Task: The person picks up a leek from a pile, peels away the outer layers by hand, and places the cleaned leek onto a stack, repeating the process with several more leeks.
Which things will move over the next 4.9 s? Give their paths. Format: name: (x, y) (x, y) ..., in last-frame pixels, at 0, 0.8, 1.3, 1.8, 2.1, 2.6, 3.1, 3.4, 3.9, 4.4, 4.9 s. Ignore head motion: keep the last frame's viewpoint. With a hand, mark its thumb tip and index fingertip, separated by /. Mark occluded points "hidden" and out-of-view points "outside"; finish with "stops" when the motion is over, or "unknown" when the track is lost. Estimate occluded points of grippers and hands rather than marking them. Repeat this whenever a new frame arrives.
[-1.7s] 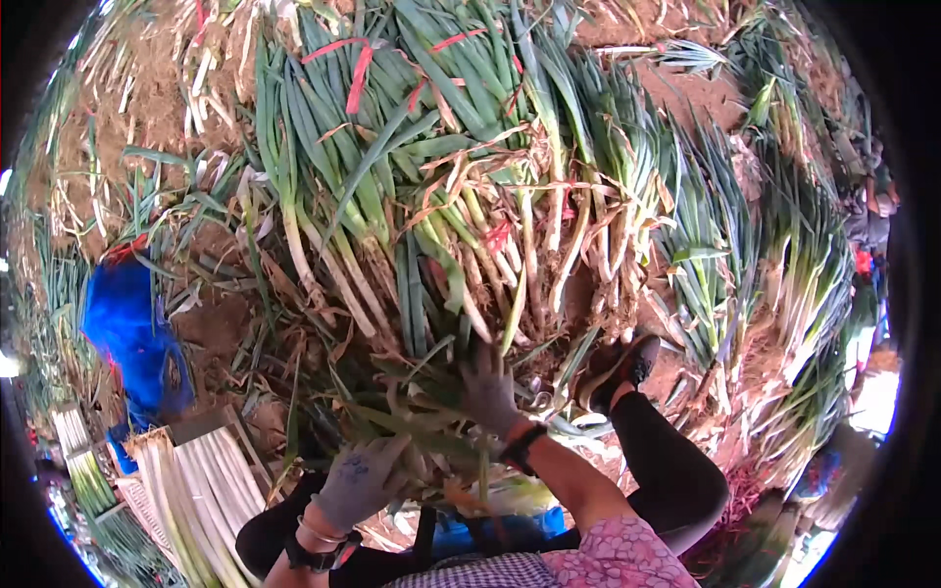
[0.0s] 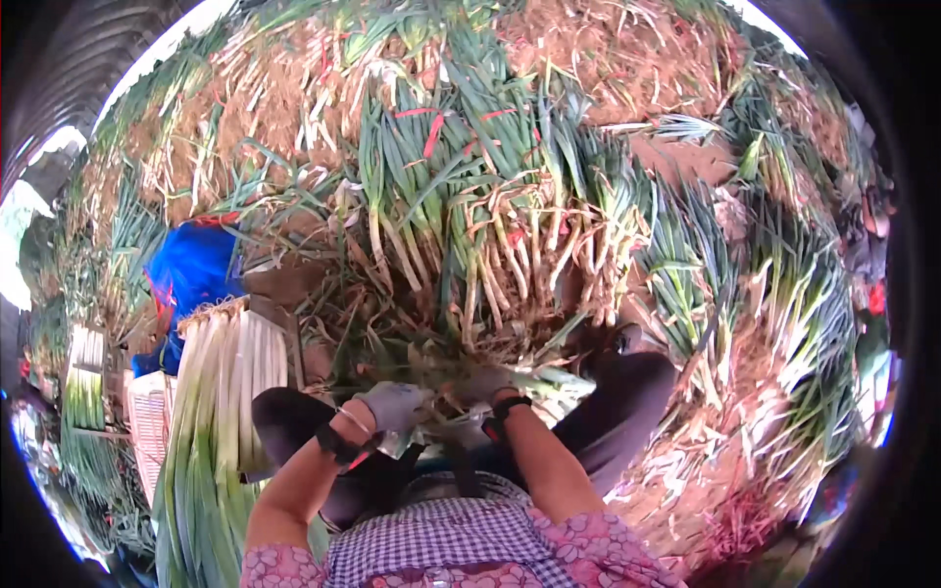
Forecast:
thick leek with broad green leaves: hidden (451, 226) (458, 239) (417, 223) (411, 278) (359, 267) (366, 271) (364, 273) (351, 267) (348, 278) (350, 283)
left hand: (432, 409)/(430, 399) (436, 378)/(440, 353) (424, 382)/(430, 352) (415, 373)/(420, 350) (416, 307)/(413, 303) (337, 260)/(352, 256) (338, 257)/(344, 241) (333, 246)/(346, 236) (318, 251)/(332, 242) stops
right hand: (459, 377)/(472, 356) (437, 297)/(439, 275) (470, 298)/(478, 294) (443, 272)/(424, 277) (461, 345)/(452, 354) (426, 329)/(417, 350) (344, 295)/(354, 266) (344, 288)/(346, 265) (460, 386)/(459, 368) (404, 349)/(403, 352) (360, 309)/(372, 305)

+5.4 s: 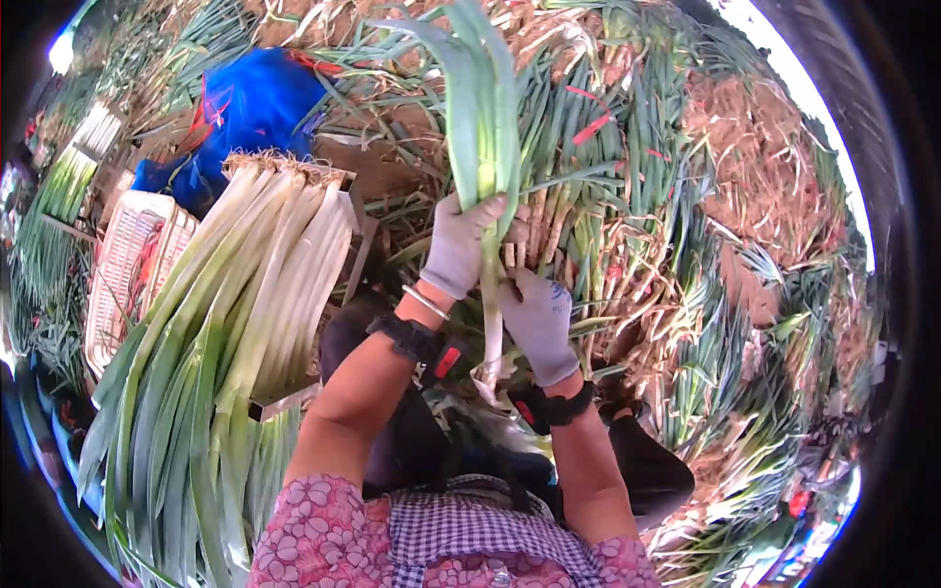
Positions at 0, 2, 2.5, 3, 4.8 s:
thick leek with broad green leaves: (490, 243) (464, 217) (478, 219) (475, 214) (139, 293)
left hand: (497, 193)/(511, 193) (480, 199)/(491, 210) (512, 219)/(521, 227) (504, 220)/(514, 228) (140, 363)/(123, 352)
right hand: (502, 282)/(510, 284) (523, 384)/(530, 359) (563, 393)/(561, 410) (570, 361)/(587, 320) (175, 366)/(160, 348)

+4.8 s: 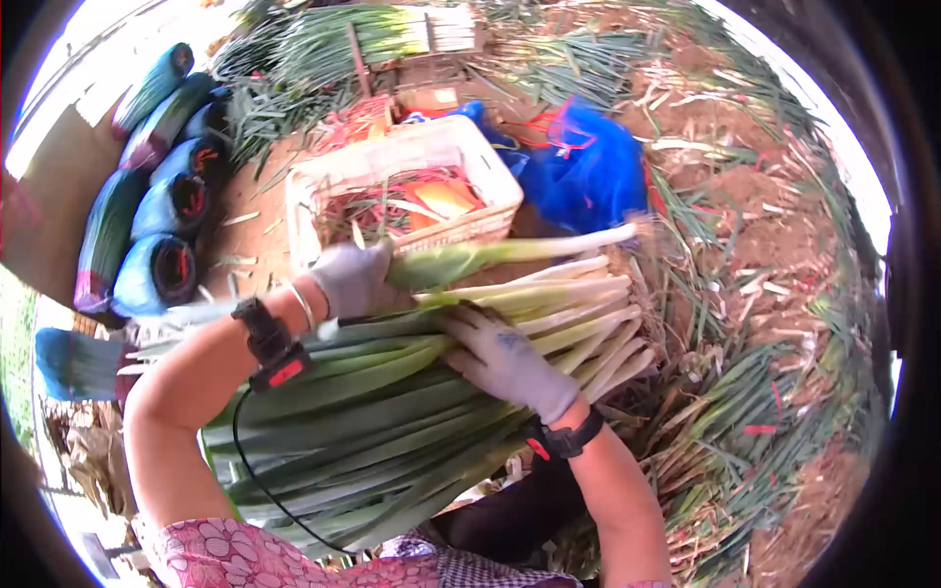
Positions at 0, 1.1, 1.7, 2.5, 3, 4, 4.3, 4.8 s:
thick leek with broad green leaves: (470, 257) (480, 248) (473, 248) (448, 235) (441, 296) (440, 297) (414, 305) (414, 304)
left hand: (406, 304)/(386, 264) (410, 303)/(386, 238) (397, 300)/(376, 238) (368, 295)/(339, 222) (413, 325)/(393, 327) (412, 316)/(403, 296) (348, 352)/(368, 339) (336, 393)/(316, 390)
right hand: (448, 353)/(443, 319) (465, 345)/(459, 308) (413, 329)/(414, 299) (403, 333)/(406, 320) (398, 351)/(418, 349) (525, 288)/(525, 274) stops

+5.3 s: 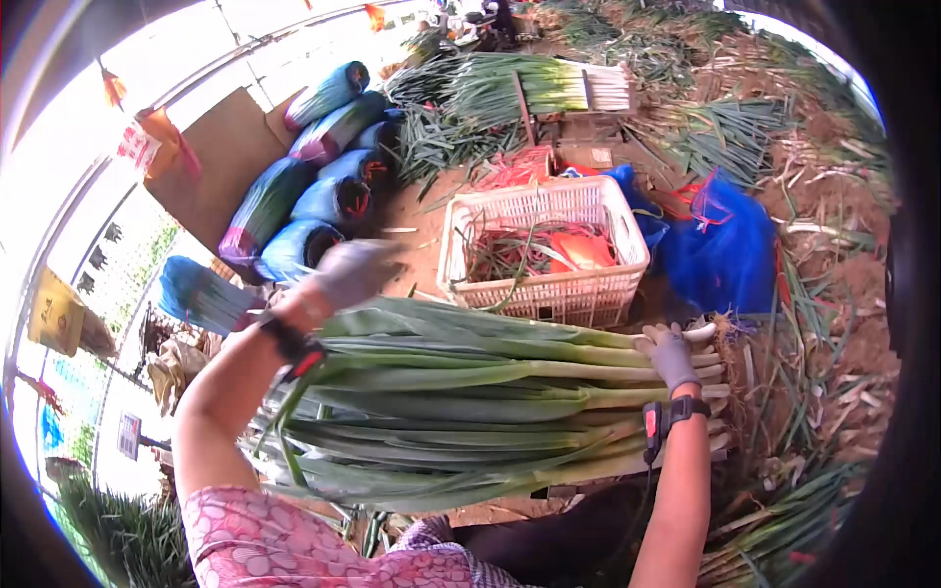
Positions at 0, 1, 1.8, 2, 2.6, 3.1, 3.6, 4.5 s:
left hand: (401, 270)/(401, 250) (342, 341)/(341, 335) (643, 373)/(644, 327) (659, 373)/(660, 333) (536, 457)/(590, 419) (533, 457)/(573, 436) (528, 455)/(572, 432) outside
right hand: (637, 344)/(645, 334) (633, 345)/(646, 330) (709, 501)/(711, 489) (628, 550)/(639, 543) (672, 474)/(692, 451) (660, 394)/(678, 368) (653, 393)/(677, 370) (677, 577)/(680, 574)

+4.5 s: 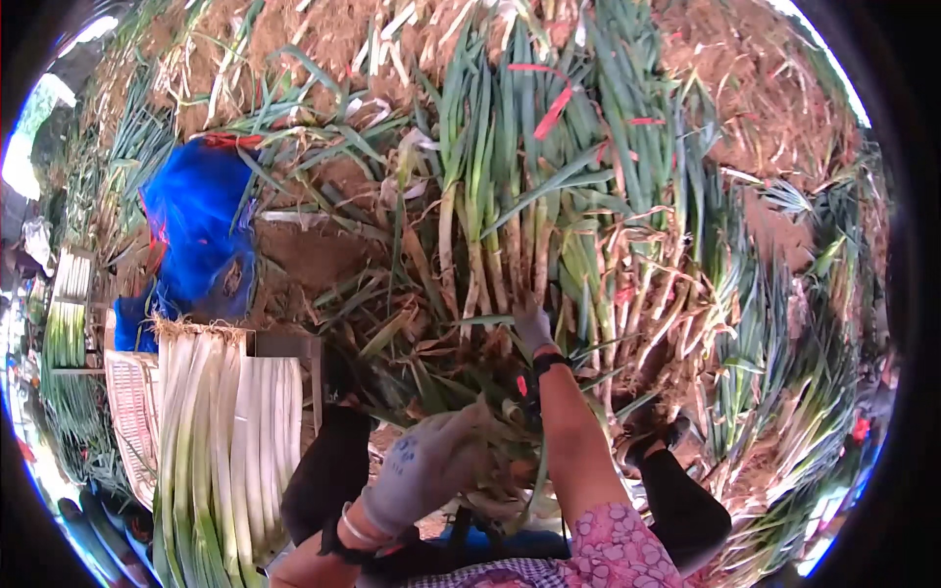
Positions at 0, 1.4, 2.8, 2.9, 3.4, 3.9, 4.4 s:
slender leek with a bent leaf: (541, 228) (493, 405) (403, 367) (396, 367) (369, 388) (364, 332) (364, 343)
left hand: (480, 448)/(483, 411) (467, 330)/(486, 326) (400, 370)/(413, 337) (404, 368)/(411, 340) (360, 348)/(357, 320) (350, 305)/(348, 289) (360, 327)/(379, 293)
right hand: (516, 309)/(517, 300) (565, 558)/(558, 541) (441, 434)/(449, 417) (444, 436)/(440, 433) (418, 464)/(421, 443) (492, 473)/(501, 445) (424, 503)/(419, 483)

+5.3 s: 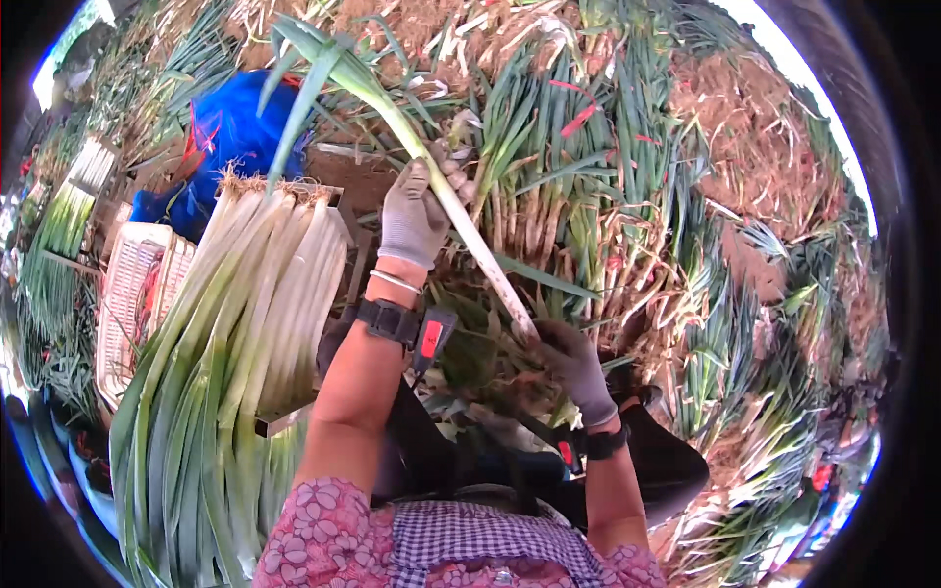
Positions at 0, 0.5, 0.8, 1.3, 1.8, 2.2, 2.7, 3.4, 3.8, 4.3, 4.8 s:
slender leek with a bent leaf: (423, 159) (449, 174) (440, 187) (455, 181) (420, 175) (423, 183) (450, 183) (404, 182) (418, 176) (425, 187) (448, 177)
left hand: (418, 157)/(436, 157) (460, 177)/(458, 173) (460, 182)/(455, 182) (473, 185)/(475, 178) (444, 173)/(444, 171) (416, 166)/(435, 163) (438, 167)/(477, 165) (379, 148)/(427, 139) (415, 157)/(436, 147) (433, 162)/(435, 164) (457, 170)/(461, 173)
right hand: (525, 352)/(529, 317) (523, 275)/(527, 266) (520, 272)/(514, 272) (498, 276)/(510, 262) (583, 306)/(590, 308) (524, 272)/(531, 260) (503, 299)/(507, 293) (581, 355)/(586, 350) (514, 317)/(535, 301) (548, 359)/(560, 350) (520, 363)/(527, 344)

